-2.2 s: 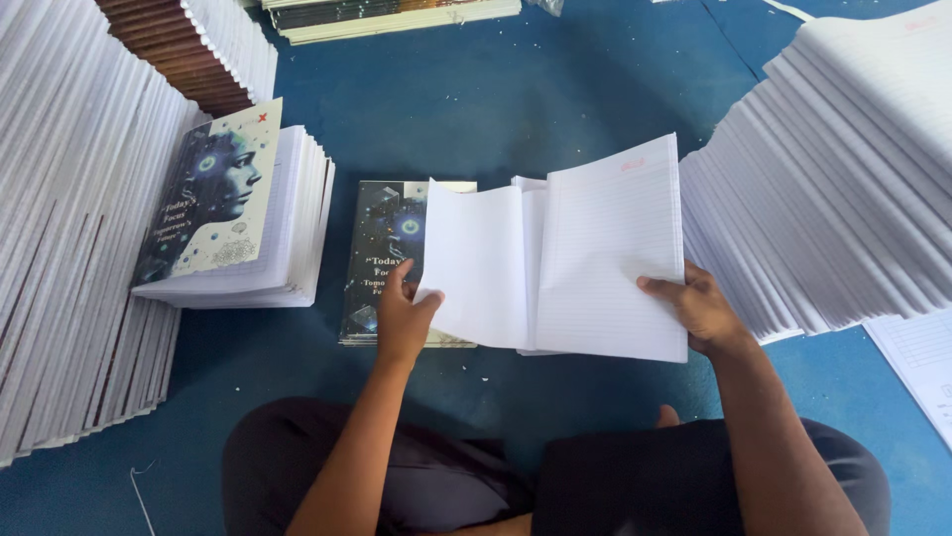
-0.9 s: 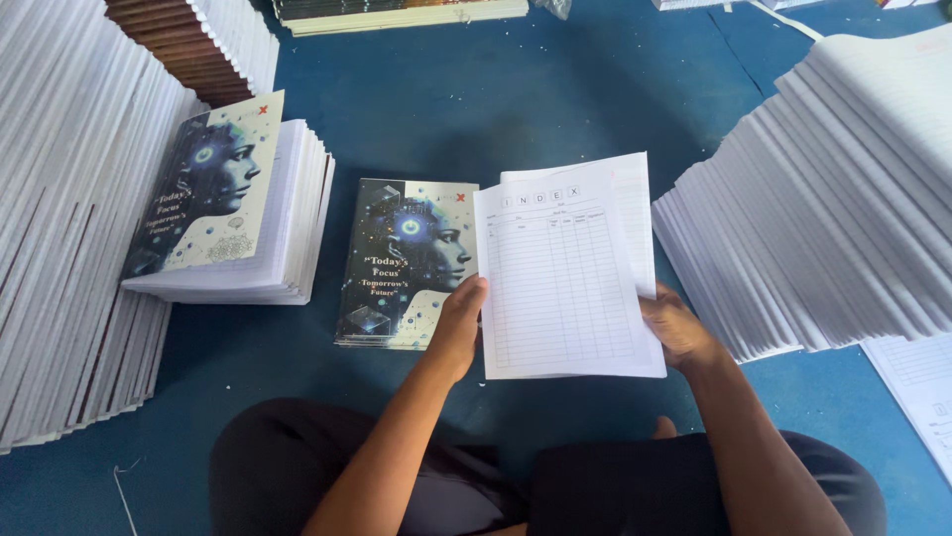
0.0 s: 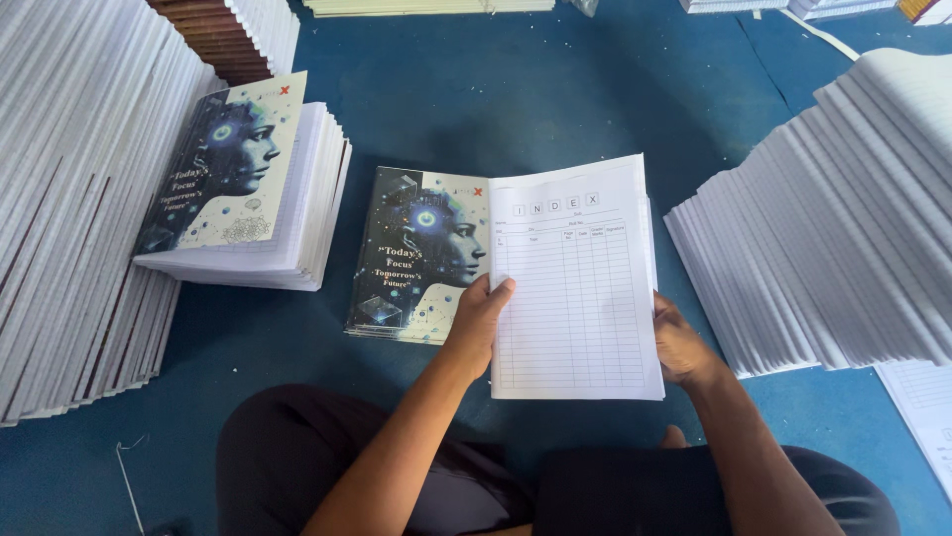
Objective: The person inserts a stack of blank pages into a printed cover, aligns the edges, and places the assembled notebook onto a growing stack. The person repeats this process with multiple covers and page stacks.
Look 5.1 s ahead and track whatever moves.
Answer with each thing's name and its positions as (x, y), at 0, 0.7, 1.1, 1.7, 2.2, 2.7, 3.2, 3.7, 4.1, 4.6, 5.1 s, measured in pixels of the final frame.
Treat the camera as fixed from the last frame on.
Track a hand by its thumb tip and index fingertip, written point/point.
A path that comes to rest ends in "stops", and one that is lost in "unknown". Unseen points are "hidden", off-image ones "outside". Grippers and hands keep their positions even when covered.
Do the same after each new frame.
folded index sheet: (574, 283) (566, 284) (562, 287) (557, 288) (558, 288) (555, 290) (563, 296) (562, 293) (559, 295) (617, 278) (617, 285)
left hand: (511, 280)/(522, 276) (496, 271)/(509, 259) (491, 265)/(500, 249) (487, 265)/(501, 258) (499, 273)/(511, 273) (508, 284)/(519, 275) (513, 285)/(531, 274) (512, 286)/(524, 276) (515, 286)/(522, 279) (467, 321)/(454, 278) (445, 344)/(450, 318)
right hand: (608, 313)/(606, 294) (601, 319)/(600, 291) (596, 322)/(595, 294) (594, 326)/(594, 301) (592, 328)/(592, 302) (596, 314)/(588, 302) (649, 268)/(600, 291) (649, 284)/(603, 281) (587, 318)/(598, 289) (641, 299)/(645, 268) (643, 298)/(648, 276)

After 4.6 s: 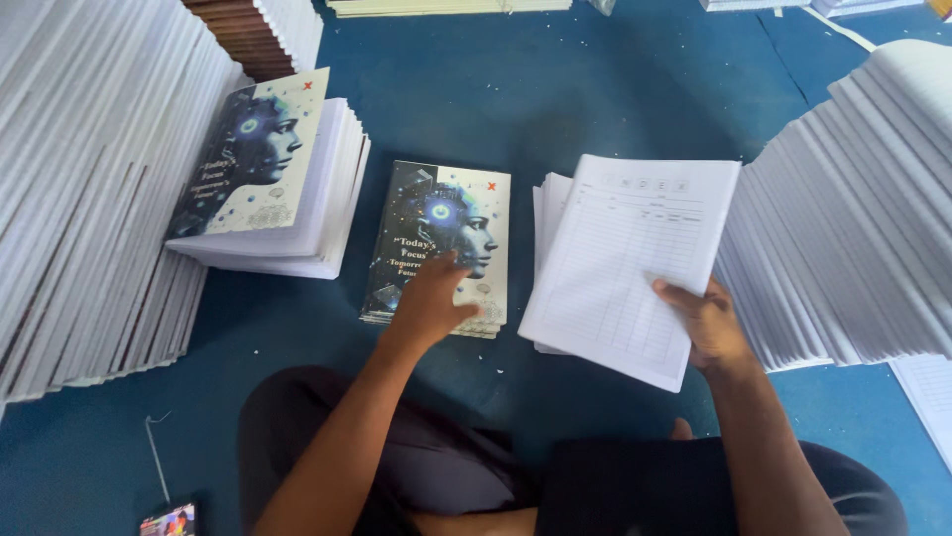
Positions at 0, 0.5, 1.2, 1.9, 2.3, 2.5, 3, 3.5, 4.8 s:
folded index sheet: (631, 268) (631, 275) (629, 277) (625, 281) (610, 274) (573, 270) (548, 275) (560, 240) hidden
printed notebook cover: (442, 243) (449, 256) (442, 252) (439, 252) (434, 243) (425, 240) (433, 260) (448, 269) (483, 273)
left hand: (481, 309)/(469, 267) (460, 332)/(465, 306) (449, 283)/(429, 292) (443, 278)/(441, 280) (445, 274)/(427, 287) (450, 278)/(433, 283) (491, 327)/(465, 316) (397, 265)/(379, 243) (425, 256)/(416, 226)
right hand: (655, 288)/(660, 259) (657, 288)/(663, 267) (653, 293)/(664, 268) (648, 295)/(660, 269) (630, 289)/(632, 261) (593, 286)/(603, 260) (544, 284)/(549, 267) (542, 282)/(539, 262) (548, 281)/(540, 263)

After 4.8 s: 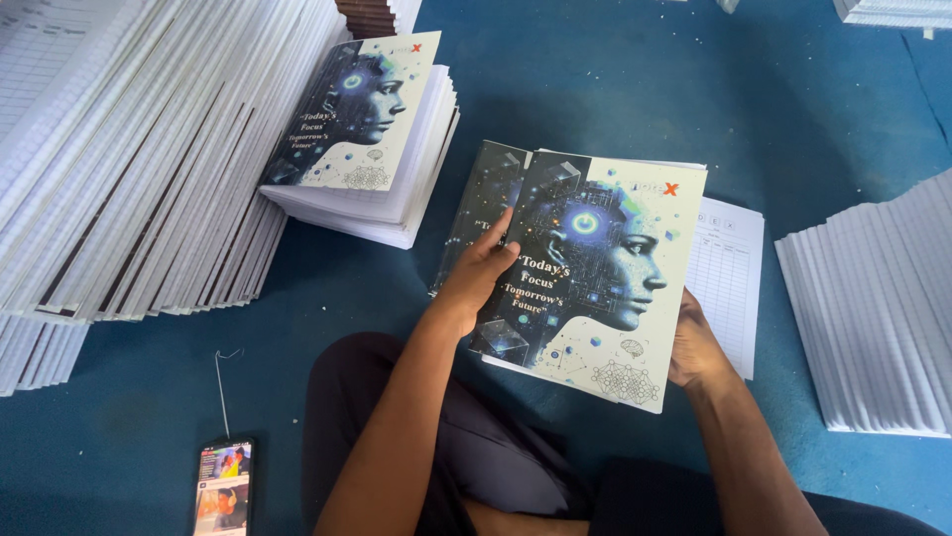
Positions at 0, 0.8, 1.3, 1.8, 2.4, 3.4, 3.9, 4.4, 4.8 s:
printed notebook cover: (592, 277) (604, 276) (613, 274) (611, 267) (583, 258) (415, 97) (366, 104) (365, 113) (362, 115)
left hand: (520, 245)/(511, 211) (532, 249)/(521, 214) (548, 264)/(532, 212) (544, 261)/(528, 208) (518, 246)/(504, 196) (377, 211)/(353, 177) (357, 211)/(362, 186) (344, 177)/(365, 192) (342, 187)/(363, 207)
right hand: (641, 295)/(631, 273) (651, 300)/(645, 286) (660, 301)/(654, 282) (689, 276)/(663, 266) (629, 297)/(625, 268) (452, 118)/(451, 102) (392, 119)/(394, 108) (392, 129)/(413, 127) (389, 142)/(426, 131)

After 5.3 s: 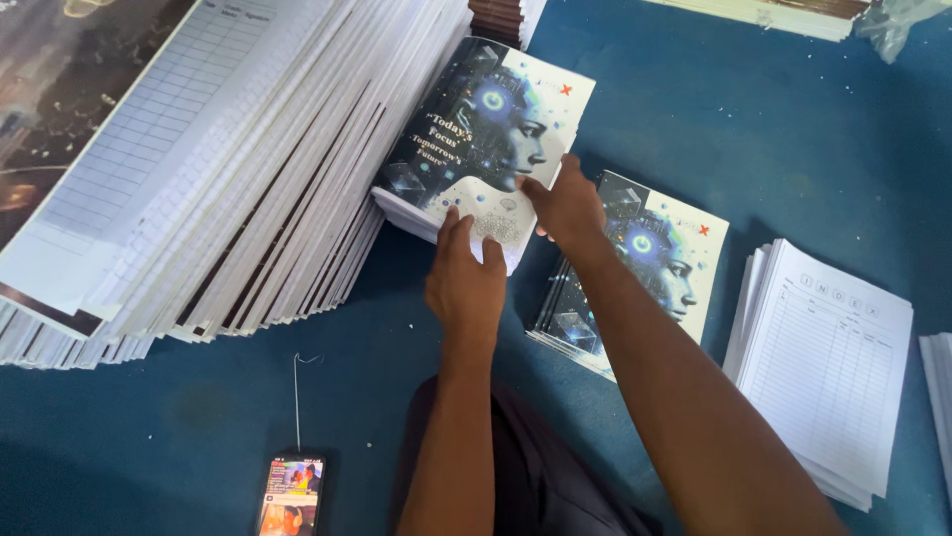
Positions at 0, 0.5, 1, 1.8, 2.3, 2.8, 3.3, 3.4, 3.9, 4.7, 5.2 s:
folded index sheet: (823, 362) (823, 362) (823, 362) (823, 362) (831, 371) (878, 410) (852, 416) (843, 411) (822, 400) outside outside
left hand: (488, 242)/(468, 220) (486, 232)/(478, 202) (666, 332)/(681, 301) (725, 462)/(773, 425) (718, 459)/(755, 421) (757, 447)/(760, 413) (728, 396)/(705, 364) (704, 389)/(693, 361) (663, 353)/(649, 314) (677, 358)/(671, 316) (691, 365)/(691, 327)
right hand: (519, 179)/(550, 173) (633, 253)/(647, 238) (811, 418)/(835, 398) (790, 460)/(882, 490) (836, 442)/(899, 447) (808, 451)/(856, 434) (774, 460)/(792, 421) (800, 450)/(817, 420) (782, 447)/(808, 430) outside outside

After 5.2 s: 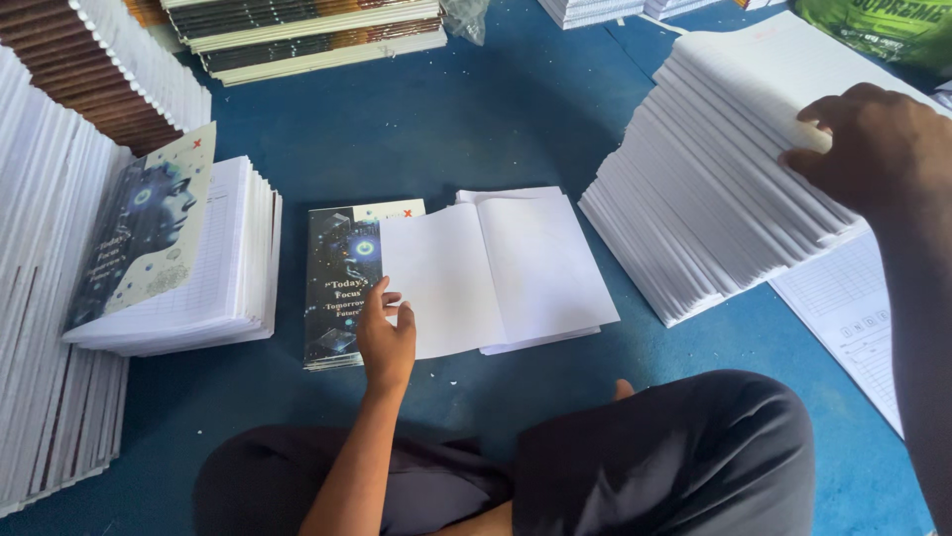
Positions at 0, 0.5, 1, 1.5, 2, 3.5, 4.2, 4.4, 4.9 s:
stack of lined pages: (788, 77) (782, 76) (803, 98) (794, 114) (640, 154) (460, 254) (451, 270) (450, 270) (461, 272)
left hand: (406, 307)/(388, 280) (432, 302)/(426, 281) (650, 195)/(666, 198) (716, 170)/(713, 157) (589, 183)/(594, 163) (419, 281)/(418, 261) (410, 277)/(416, 260) (411, 279)/(417, 257) (415, 285)/(425, 261)
right hand: (792, 164)/(818, 123) (787, 144)/(806, 117) (735, 171)/(748, 156) (715, 216)/(721, 198) (751, 206)/(781, 175) (562, 313)/(545, 297) (570, 288)/(556, 299) (568, 281)/(559, 313) (552, 326)/(544, 290)

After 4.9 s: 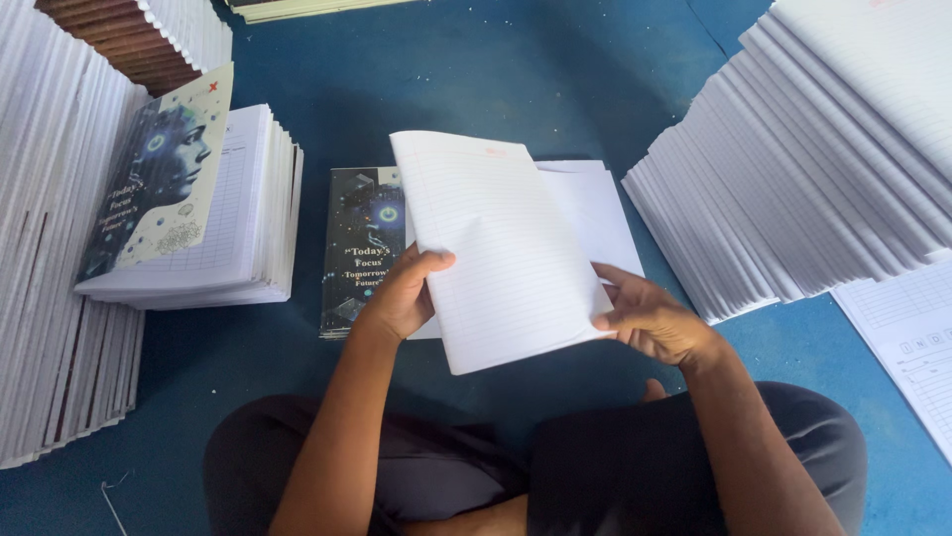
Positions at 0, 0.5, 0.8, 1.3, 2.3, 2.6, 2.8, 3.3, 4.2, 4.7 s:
folded index sheet: (588, 216) (588, 216) (588, 216) (464, 256) (483, 232) (512, 238) (523, 235) (529, 245) (555, 255) (553, 255)
stack of lined pages: (503, 249) (540, 270) (554, 262) (587, 255) (585, 251) (593, 249) (599, 249) (593, 252) hidden hidden
left hand: (452, 259)/(461, 231) (482, 275)/(490, 258) (478, 266)/(486, 262) (453, 302)/(390, 266) (447, 250)/(465, 233) (500, 272)/(499, 245) (525, 288)/(517, 258) (489, 252)/(481, 235) stops
right hand: (597, 318)/(587, 275) (595, 276)/(585, 279) (589, 281)/(596, 260) (619, 274)/(631, 259) (616, 264)/(628, 251) (614, 266)/(626, 254) (607, 264)/(622, 250) (593, 274)/(603, 258) (606, 265)/(594, 266) (609, 268)/(589, 271)

